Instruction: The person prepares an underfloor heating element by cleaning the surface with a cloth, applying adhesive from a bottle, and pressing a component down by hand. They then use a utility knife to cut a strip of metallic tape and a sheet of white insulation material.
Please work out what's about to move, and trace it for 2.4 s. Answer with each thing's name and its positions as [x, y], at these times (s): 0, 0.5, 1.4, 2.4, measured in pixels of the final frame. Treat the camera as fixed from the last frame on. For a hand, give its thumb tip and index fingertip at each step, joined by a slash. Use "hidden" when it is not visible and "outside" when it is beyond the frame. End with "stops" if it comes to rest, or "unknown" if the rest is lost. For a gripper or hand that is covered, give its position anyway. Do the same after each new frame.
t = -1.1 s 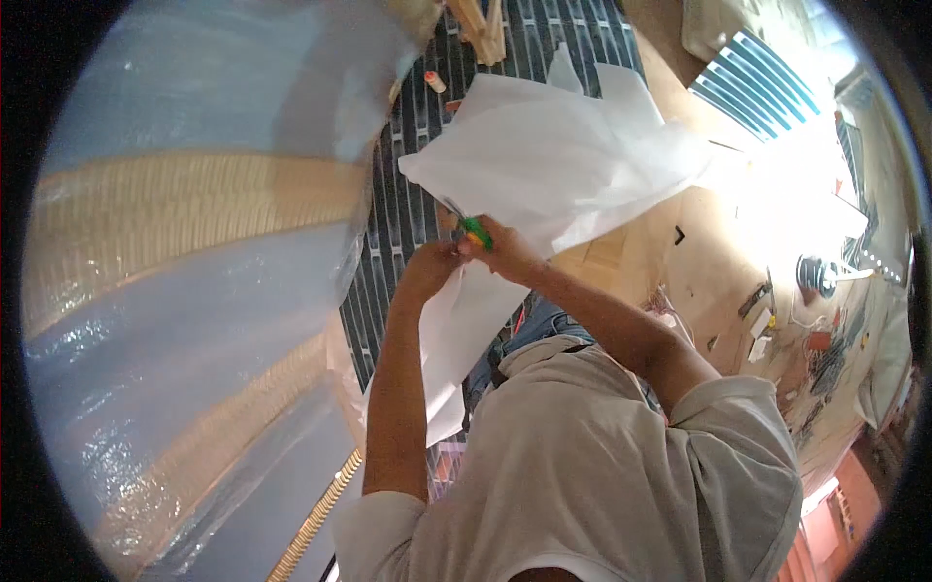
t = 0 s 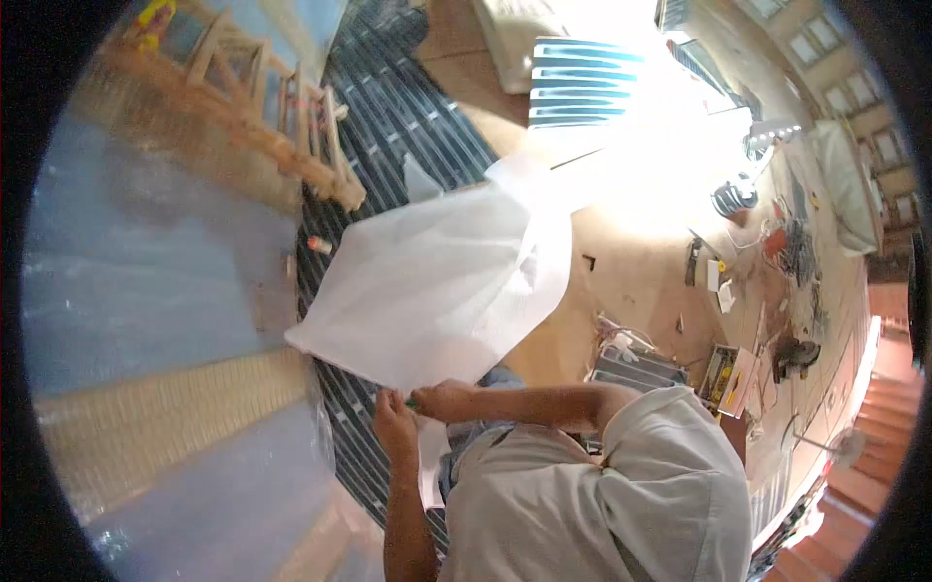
white insulation sheet: [437, 291] [419, 290] [355, 283] [353, 329]
green and orange utility knife: [414, 402] [423, 377] [411, 336] [416, 337]
left hand: [396, 390]/[393, 395] [385, 398]/[381, 395] [360, 405]/[351, 388] [438, 426]/[424, 411]
right hand: [428, 412]/[424, 403] [431, 384]/[431, 368] [406, 345]/[401, 322] [403, 340]/[403, 335]

